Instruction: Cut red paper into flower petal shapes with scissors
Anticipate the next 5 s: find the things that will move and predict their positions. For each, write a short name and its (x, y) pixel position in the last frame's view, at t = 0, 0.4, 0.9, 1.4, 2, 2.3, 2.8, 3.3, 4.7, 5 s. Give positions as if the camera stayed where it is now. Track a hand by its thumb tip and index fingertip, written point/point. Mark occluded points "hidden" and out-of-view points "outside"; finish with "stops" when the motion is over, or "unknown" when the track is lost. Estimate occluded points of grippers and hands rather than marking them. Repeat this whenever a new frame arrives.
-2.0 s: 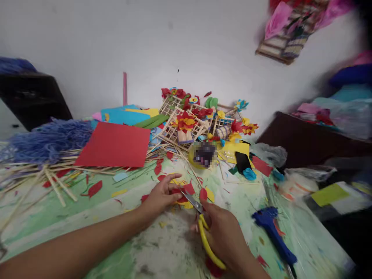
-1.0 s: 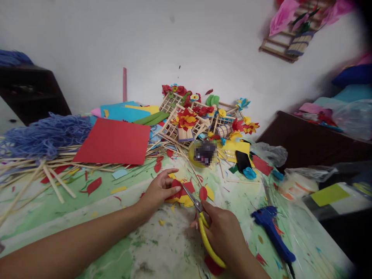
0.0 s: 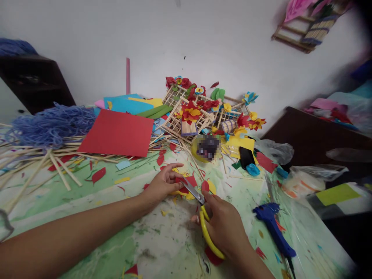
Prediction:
left hand: (187, 184)/(183, 166) (187, 184)/(183, 165) (188, 181)/(181, 163) (187, 178)/(182, 164) (188, 186)/(185, 179) (185, 178)/(183, 177) (186, 183)/(182, 171) stops
right hand: (196, 213)/(201, 192) (196, 213)/(201, 195) (196, 211)/(201, 202) (198, 209)/(204, 200) (197, 209)/(204, 191) (196, 212)/(203, 191) (197, 212)/(203, 192) (196, 214)/(203, 192) (196, 212)/(202, 193) (198, 212)/(201, 198)

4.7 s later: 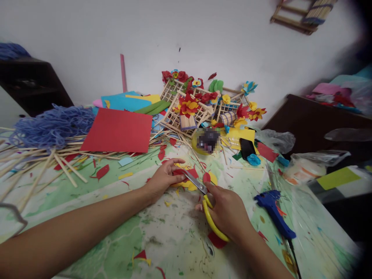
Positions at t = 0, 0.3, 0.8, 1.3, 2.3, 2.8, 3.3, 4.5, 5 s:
right hand: (199, 202)/(203, 184) (200, 201)/(203, 188) (203, 199)/(205, 189) (199, 202)/(203, 188) (203, 198)/(205, 187) (202, 200)/(205, 184) (202, 201)/(203, 183) (202, 198)/(205, 183) (205, 197)/(206, 183)

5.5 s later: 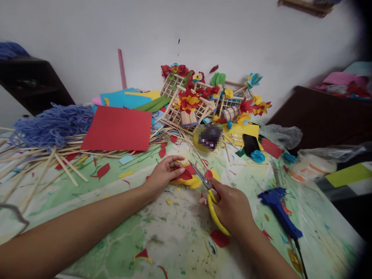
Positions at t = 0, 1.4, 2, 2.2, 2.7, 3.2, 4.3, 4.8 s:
scissors with yellow and red handles: (211, 192) (227, 178) (231, 180) stops
red paper petal: (179, 170) (175, 171) (173, 166) (173, 164) (171, 160) stops
red paper strip: (188, 172) (190, 167) (199, 169) (198, 167) (205, 149) (180, 151) (189, 160) (192, 158)
left hand: (186, 168)/(184, 160) (183, 175)/(181, 170) (187, 170)/(188, 173) (185, 165)/(187, 168) (194, 164)/(195, 161) (186, 163)/(189, 160) (189, 172)/(191, 178) (194, 177)/(194, 182)
right hand: (204, 195)/(208, 184) (231, 181)/(232, 171) (201, 175)/(202, 169) (206, 175)/(206, 183) (210, 162)/(203, 175) (182, 190)/(187, 176) (193, 179)/(193, 183) (195, 178)/(194, 185)

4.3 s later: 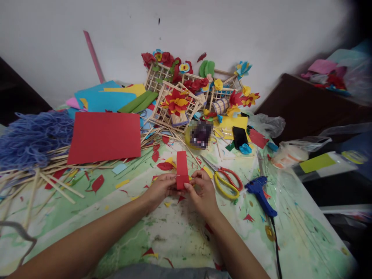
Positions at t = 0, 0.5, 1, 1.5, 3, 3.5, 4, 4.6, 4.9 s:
red paper strip: (182, 170) (184, 167) (184, 167) (186, 169) (189, 167) (190, 169) (185, 183) (163, 164) (164, 167)
left hand: (183, 178)/(186, 183) (188, 184)/(188, 185) (188, 183)/(188, 187) (190, 184)/(186, 191) (184, 178)/(178, 191) (181, 184)/(184, 168) (181, 185)/(185, 183) (167, 161)/(163, 157) (168, 161)/(163, 149)
right hand: (187, 183)/(188, 188) (189, 182)/(188, 188) (189, 181)/(190, 190) (191, 180)/(191, 190) (196, 178)/(197, 190) (192, 180)/(195, 193) (186, 183)/(188, 195) (231, 186)/(228, 177) (232, 189)/(227, 176)

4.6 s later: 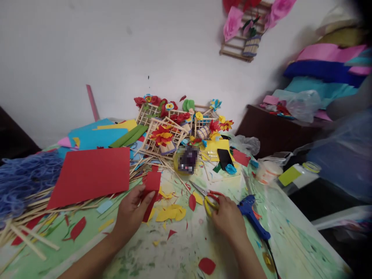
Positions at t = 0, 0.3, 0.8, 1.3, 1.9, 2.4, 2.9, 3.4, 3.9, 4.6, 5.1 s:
scissors with yellow and red handles: (209, 198) (208, 199) (199, 206) (192, 220) (189, 224) (190, 223) (203, 203) (207, 201) (211, 204) stops
red paper strip: (150, 194) (151, 198) (163, 183) (163, 197) (164, 208) (156, 211) (154, 192) (157, 200) stops
small red paper square: hidden hidden hidden hidden hidden hidden hidden (156, 169) (181, 209) (183, 214) (187, 208)
left hand: (154, 190)/(150, 187) (155, 191)/(151, 179) (167, 175)/(167, 172) (172, 187)/(175, 186) (174, 201)/(174, 202) (172, 202)/(171, 205) (162, 175)/(163, 178) (158, 170)/(158, 173) (185, 204)/(184, 211) (186, 207)/(188, 217) (187, 212)/(187, 216)
right hand: (221, 209)/(217, 200) (222, 212)/(216, 198) (190, 217)/(193, 198) (193, 223)/(181, 220) (194, 220)/(177, 228) (194, 220)/(180, 227) (203, 206)/(207, 194) (208, 204)/(210, 195) (189, 216)/(185, 209) (188, 210)/(187, 216) (186, 214)/(187, 210)

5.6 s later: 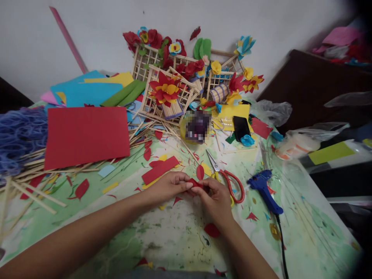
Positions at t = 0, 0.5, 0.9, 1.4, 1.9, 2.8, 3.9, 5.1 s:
scissors with yellow and red handles: (222, 178) (222, 178) (222, 178) (222, 178) (222, 178) (222, 178) (222, 174) (198, 194)
small red paper square: (195, 185) (193, 183) (195, 185) (258, 167) (185, 189) (184, 193) (167, 167) (169, 172)
left hand: (195, 184)/(195, 188) (194, 186)/(195, 191) (195, 187)/(192, 193) (173, 160)/(172, 170) (188, 187)/(188, 190) (189, 190)/(185, 188) (177, 169)/(171, 166) (177, 175)/(173, 167)
right hand: (195, 184)/(195, 187) (197, 185)/(197, 189) (196, 185)/(195, 193) (254, 171)/(249, 175) (190, 195)/(190, 193) (192, 187)/(191, 197) (220, 179)/(232, 162) (196, 199)/(195, 180)

